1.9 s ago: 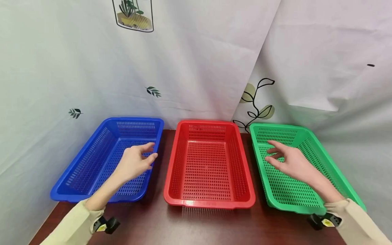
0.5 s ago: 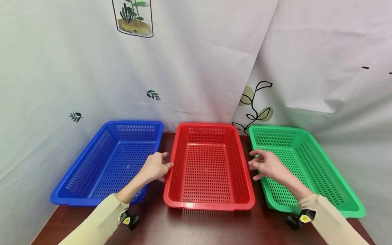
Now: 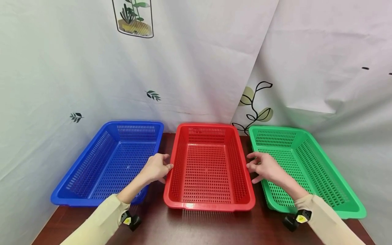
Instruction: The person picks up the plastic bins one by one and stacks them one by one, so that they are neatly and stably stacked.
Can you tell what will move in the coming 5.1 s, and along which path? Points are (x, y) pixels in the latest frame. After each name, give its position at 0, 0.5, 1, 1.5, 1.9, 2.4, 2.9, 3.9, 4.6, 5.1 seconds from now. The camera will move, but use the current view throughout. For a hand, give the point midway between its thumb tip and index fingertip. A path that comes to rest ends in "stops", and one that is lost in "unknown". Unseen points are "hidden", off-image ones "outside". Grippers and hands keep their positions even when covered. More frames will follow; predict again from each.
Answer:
red plastic basket: (207, 168) (207, 168) (207, 169) (207, 168) (207, 165) (203, 160) (195, 156) (174, 149) (159, 148) (149, 147)
left hand: (167, 162) (168, 162) (168, 164) (168, 164) (167, 159) (161, 153) (150, 147) (124, 139) (105, 138) (94, 137)
right hand: (246, 164) (244, 166) (243, 166) (244, 166) (245, 163) (243, 158) (237, 153) (214, 145) (197, 142) (185, 144)

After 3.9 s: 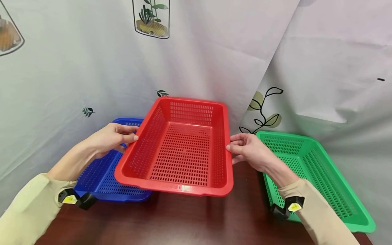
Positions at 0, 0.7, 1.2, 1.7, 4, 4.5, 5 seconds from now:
red plastic basket: (184, 148) (169, 146) (159, 145) (149, 145) (126, 147) (127, 150) (127, 152)
left hand: (136, 135) (117, 133) (106, 131) (96, 132) (72, 138) (73, 141) (75, 144)
right hand: (224, 146) (207, 142) (195, 143) (181, 144) (155, 146) (154, 149) (154, 152)

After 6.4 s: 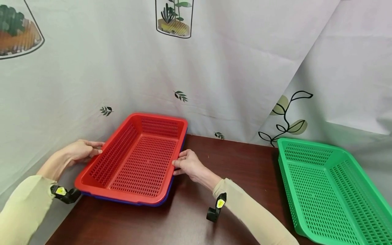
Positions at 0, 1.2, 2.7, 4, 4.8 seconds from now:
red plastic basket: (145, 159) (145, 161) (146, 161) (167, 164) (190, 166)
blue plastic basket: (124, 201) (124, 201) (129, 203) (156, 209) (186, 212)
right hand: (170, 161) (174, 161) (172, 162) (198, 164) (224, 166)

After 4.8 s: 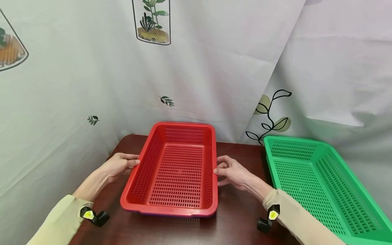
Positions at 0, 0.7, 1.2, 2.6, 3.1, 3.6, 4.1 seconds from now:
red plastic basket: (178, 169) (194, 171) (204, 172) (209, 170) stops
blue plastic basket: (170, 216) (188, 217) (201, 218) (209, 214) (220, 217) stops
left hand: (136, 161) (154, 163) (165, 163) (170, 162) (197, 148) (249, 164) (269, 169)
right hand: (211, 167) (229, 170) (239, 172) (245, 172) (264, 169) (293, 166) (318, 166)

